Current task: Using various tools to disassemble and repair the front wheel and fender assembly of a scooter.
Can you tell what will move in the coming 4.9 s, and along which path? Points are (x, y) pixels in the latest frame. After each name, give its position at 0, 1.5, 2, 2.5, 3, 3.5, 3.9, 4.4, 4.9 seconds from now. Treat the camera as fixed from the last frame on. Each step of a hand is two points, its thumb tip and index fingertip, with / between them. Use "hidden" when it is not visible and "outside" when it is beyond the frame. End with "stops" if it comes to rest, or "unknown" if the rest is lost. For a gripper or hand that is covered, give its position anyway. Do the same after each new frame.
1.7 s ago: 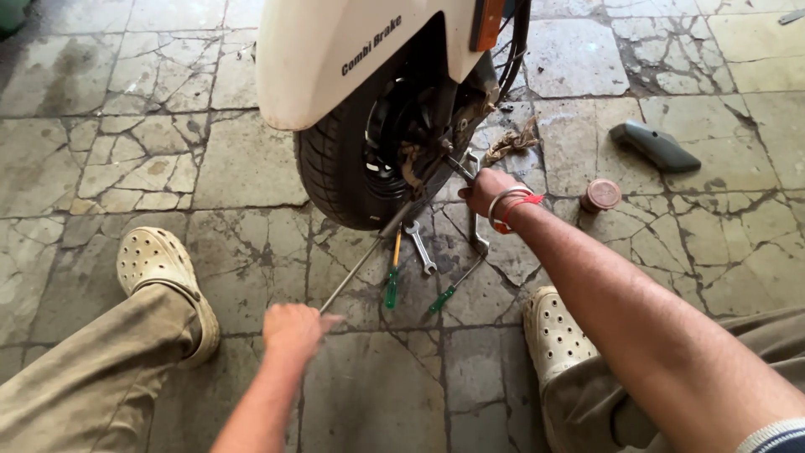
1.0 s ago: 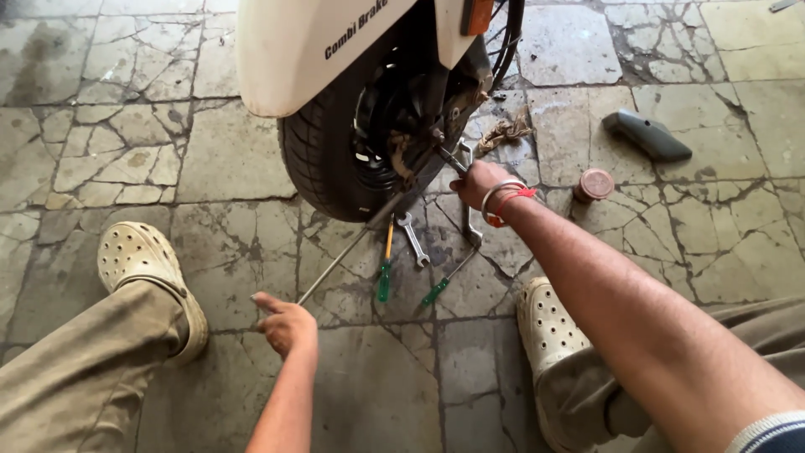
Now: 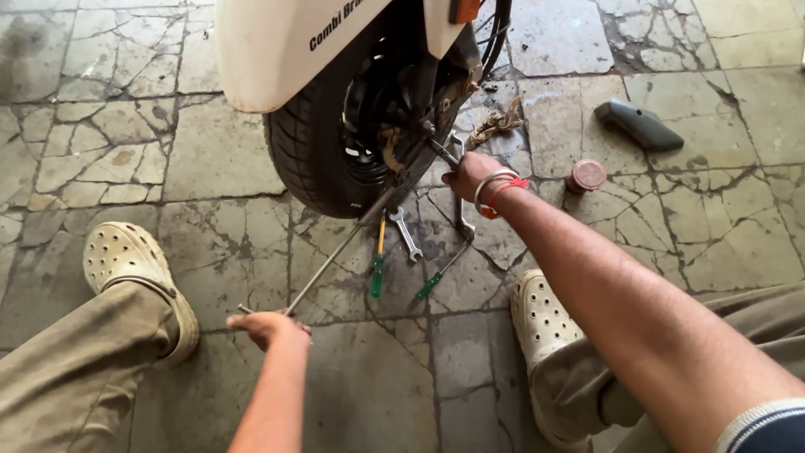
long T-handle socket wrench: (336, 254) (347, 258) (337, 262) (343, 259) (336, 261) (338, 252) (322, 291) (317, 270) (312, 263)
left hand: (227, 310)/(285, 308) (322, 294)/(288, 320) (304, 293)/(282, 300) (316, 290)/(281, 317) (288, 304)/(292, 312) (263, 291)/(302, 310) (243, 328)/(280, 346) (228, 316)/(263, 333) (225, 310)/(257, 330)
right hand: (443, 178)/(465, 180) (447, 179)/(468, 181) (445, 178)/(464, 181) (445, 179)/(465, 180) (445, 180)/(466, 179) (455, 179)/(465, 182) (459, 182)/(468, 185) (463, 175)/(473, 177) (465, 185)/(470, 183)

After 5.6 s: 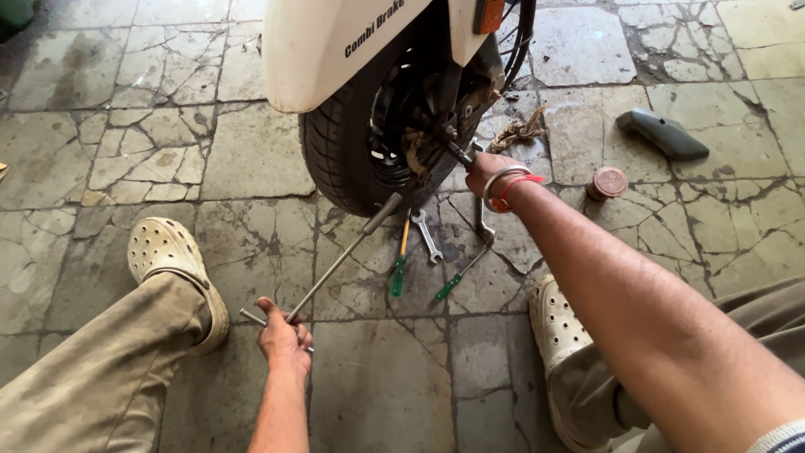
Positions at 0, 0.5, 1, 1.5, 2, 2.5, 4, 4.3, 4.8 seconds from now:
long T-handle socket wrench: (342, 257) (343, 254) (351, 248) (347, 249) (360, 249) (359, 245) (353, 253) (356, 256) (360, 251)
left hand: (259, 298)/(288, 318) (261, 295)/(290, 315) (273, 284)/(300, 305) (316, 289)/(297, 312) (325, 300)/(319, 296) (327, 302)/(308, 310) (321, 306)/(304, 313) (335, 317)/(305, 325) (321, 308)/(302, 309)

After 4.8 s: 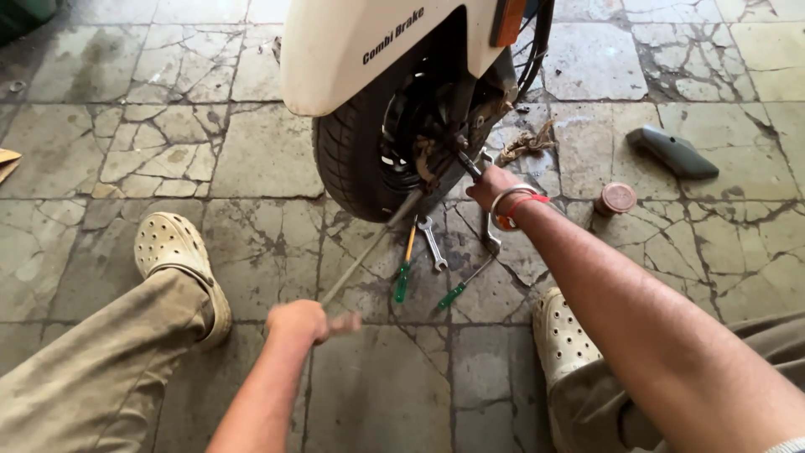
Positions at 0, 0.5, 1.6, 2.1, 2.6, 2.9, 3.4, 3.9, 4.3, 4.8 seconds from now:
left hand: (323, 313)/(303, 313) (339, 306)/(319, 328) (323, 317)/(304, 324) (325, 296)/(300, 315) (321, 329)/(301, 330) (333, 314)/(313, 321) (316, 320)/(301, 326) (321, 325)/(314, 331) (338, 334)/(310, 340) (324, 296)/(315, 339)

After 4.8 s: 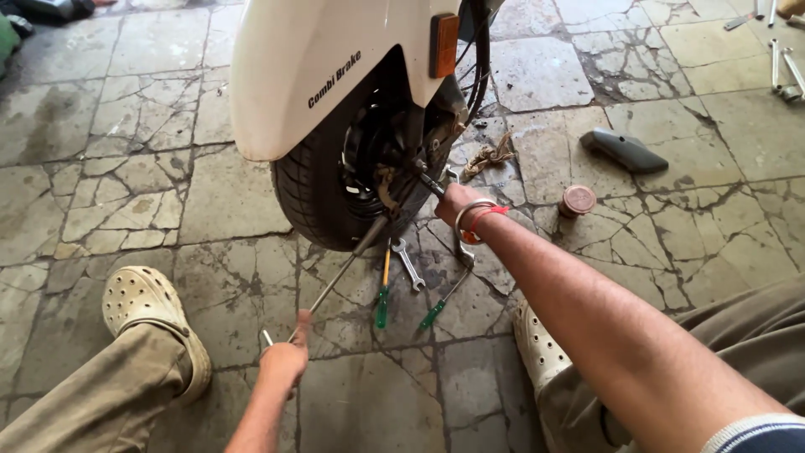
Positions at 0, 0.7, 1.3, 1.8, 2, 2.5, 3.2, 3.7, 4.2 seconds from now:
long T-handle socket wrench: (335, 279) (336, 276) (341, 291) (335, 282) (345, 287) (336, 278) (327, 280) (340, 299) (335, 287)
left hand: (302, 319)/(296, 364) (299, 327)/(289, 344) (308, 358)/(287, 364) (304, 342)/(287, 351) (288, 358)/(284, 362) (318, 354)/(298, 357) (296, 334)/(290, 340) (306, 377)/(281, 373) (281, 330)/(289, 350)
right hand: (441, 206)/(452, 208) (441, 207)/(453, 206) (446, 205)/(452, 202) (443, 207)/(454, 205) (446, 206)/(455, 204) (440, 207)/(452, 205) (436, 213)/(450, 209) (441, 208)/(450, 207) (434, 218)/(443, 222)

